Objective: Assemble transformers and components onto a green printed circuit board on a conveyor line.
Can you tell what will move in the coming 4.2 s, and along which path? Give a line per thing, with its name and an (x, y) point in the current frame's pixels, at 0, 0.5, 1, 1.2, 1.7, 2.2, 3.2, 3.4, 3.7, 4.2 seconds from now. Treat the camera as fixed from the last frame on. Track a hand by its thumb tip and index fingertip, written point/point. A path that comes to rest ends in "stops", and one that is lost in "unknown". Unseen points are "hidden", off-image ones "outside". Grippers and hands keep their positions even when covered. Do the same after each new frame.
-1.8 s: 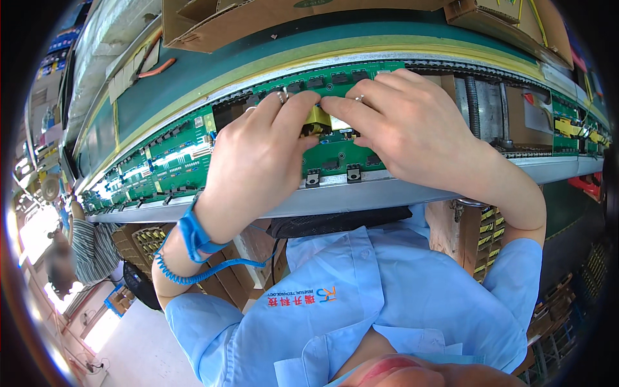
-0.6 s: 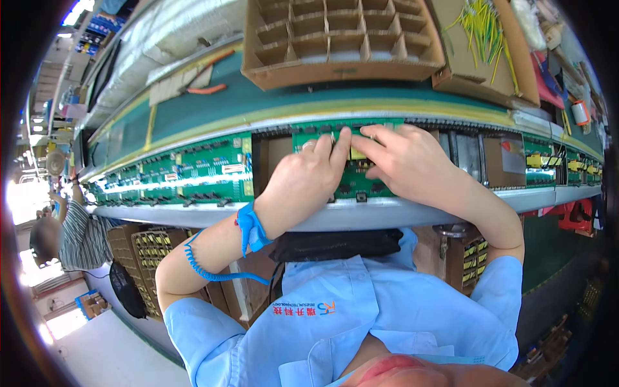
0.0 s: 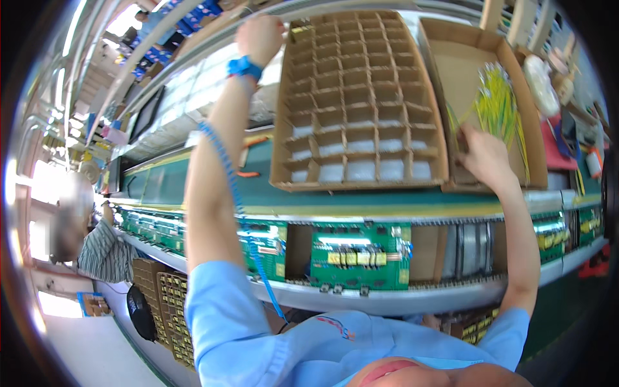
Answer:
yellow-green wire: hidden hidden hidden hidden hidden (434, 243) (473, 258) stops
yellow transformer: hidden hidden (219, 63) (234, 133) (242, 166) (226, 157) (280, 227) (296, 234) (311, 240) (326, 240)
green circuit board: (360, 256) (360, 256) (360, 256) (360, 256) (360, 256) (360, 256) (360, 256) (360, 256) (374, 258) (383, 256)
left hand: (284, 28)/(278, 28) (296, 14)/(296, 17) (200, 54)/(207, 56) (218, 120)/(219, 123) (241, 154)/(241, 138) (229, 156)/(222, 142) (276, 236)/(278, 208) (293, 243)/(294, 215) (309, 249)/(308, 222) (321, 247)/(324, 222)
right hand: (457, 156)/(466, 141) (474, 153)/(476, 148) (486, 138)/(486, 126) (500, 128)/(501, 125) (499, 163)/(497, 149) (459, 240)/(461, 238) (436, 271)/(423, 243) (384, 280)/(369, 255) (400, 269)/(392, 251) (407, 268)/(401, 252)

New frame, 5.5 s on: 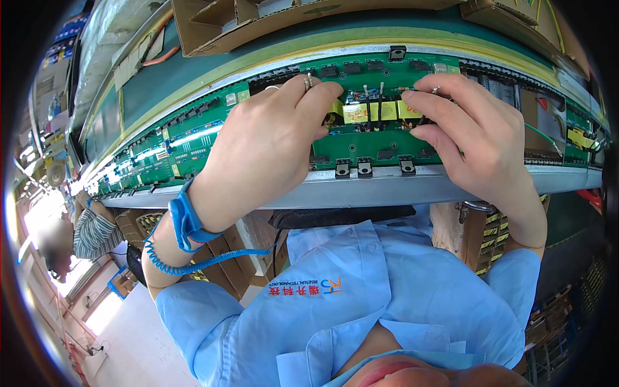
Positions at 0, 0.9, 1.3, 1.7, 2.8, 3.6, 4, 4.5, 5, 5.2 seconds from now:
empty cardboard divider tray: (290, 15) (290, 15) (290, 15) (290, 15) outside outside hidden hidden hidden hidden
green circuit board: (382, 116) (380, 122) (371, 176) (336, 325) outside stops
left hand: (308, 129)/(333, 94) (321, 132)/(339, 98) (327, 128)/(350, 82) (409, 127)/(433, 54) (268, 14)/(260, 5) (219, 58)/(197, 50) (176, 99)/(154, 98) (178, 143)/(152, 149) (230, 188)/(211, 201) (345, 261)/(339, 270)
right hand: (430, 129)/(421, 100) (431, 130)/(422, 103) (439, 126)/(434, 95) (399, 197)/(368, 183) (476, 147)/(456, 121) (509, 142)/(494, 114) (520, 140)/(508, 113) (538, 138)/(528, 108) (576, 129)/(575, 99) unknown

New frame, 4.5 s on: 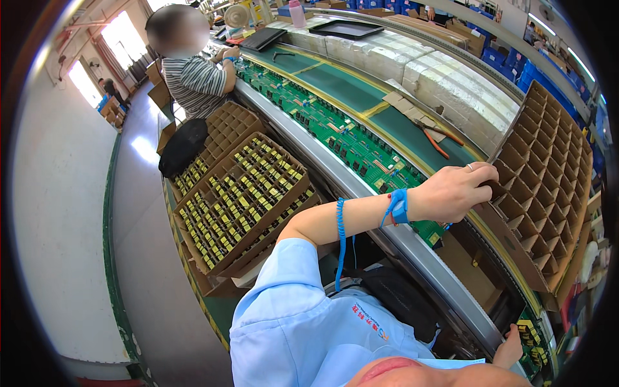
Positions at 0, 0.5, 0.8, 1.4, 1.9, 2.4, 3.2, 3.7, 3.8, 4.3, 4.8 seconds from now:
empty cardboard divider tray: (540, 184) (547, 233) (561, 278) hidden outside hidden hidden hidden hidden outside outside
left hand: (478, 209)/(484, 201) (476, 239)/(481, 236) (489, 290)/(495, 286) (492, 356)/(512, 368) (494, 354)/(505, 364) (475, 347)/(492, 355) (328, 203)/(333, 189) (376, 205)/(385, 194) (417, 256)/(433, 248) outside/(465, 377) (465, 380)/(451, 373)
right hand: (508, 346)/(513, 328) (538, 335)/(544, 324) (533, 374)/(550, 354) unknown

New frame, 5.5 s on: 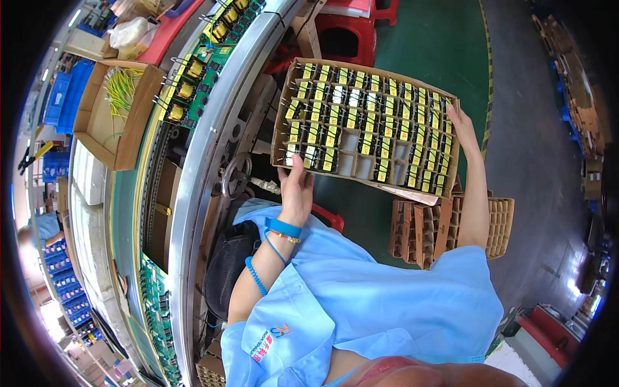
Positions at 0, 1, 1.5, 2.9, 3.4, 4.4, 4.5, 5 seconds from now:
cardboard tray of yellow transformers: (368, 126) (375, 122) (388, 121) (86, 235) (95, 220) (93, 239) (94, 239) (92, 228)
left hand: (292, 156)/(298, 152) (331, 154)/(333, 154) (331, 165)/(327, 159) (85, 279)/(95, 269) (74, 254)/(90, 253) (109, 256)/(111, 256) (110, 258)/(110, 258) (107, 250)/(99, 244)
right hand: (448, 104)/(449, 101) (461, 94)/(447, 98) (472, 106)/(459, 101) (73, 150)/(77, 156) (105, 150)/(109, 158) (128, 227)/(124, 231) (130, 234)/(127, 235) (130, 250)/(127, 251)

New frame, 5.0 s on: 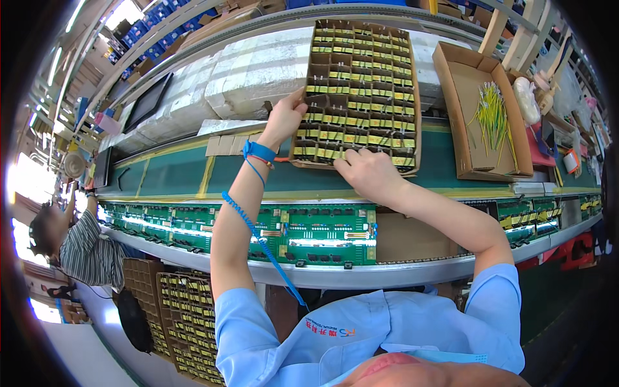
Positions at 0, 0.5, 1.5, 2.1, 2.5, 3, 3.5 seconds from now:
cardboard tray of yellow transformers: (360, 95) (374, 116) (392, 123) stops
yellow transformer: (379, 160) (379, 160) (379, 160) (381, 148) (273, 155) (270, 167) (342, 227)
yellow transformer: (403, 162) (406, 161) (411, 159) (412, 154) (408, 160) (430, 161) (433, 159)
green circuit board: (331, 234) (331, 234) (385, 231) stops
left hand: (305, 105)/(305, 88) (306, 144)/(301, 121) (374, 249)/(376, 232) (374, 136)/(369, 135) (270, 141)/(264, 134) (284, 181)/(283, 158) (349, 235)/(350, 208)
right hand: (353, 172)/(350, 168) (398, 170)/(391, 165) (404, 158)/(416, 156) (420, 145)/(428, 143) (419, 155)/(406, 149) (432, 162)/(429, 144) (434, 170)/(431, 149)

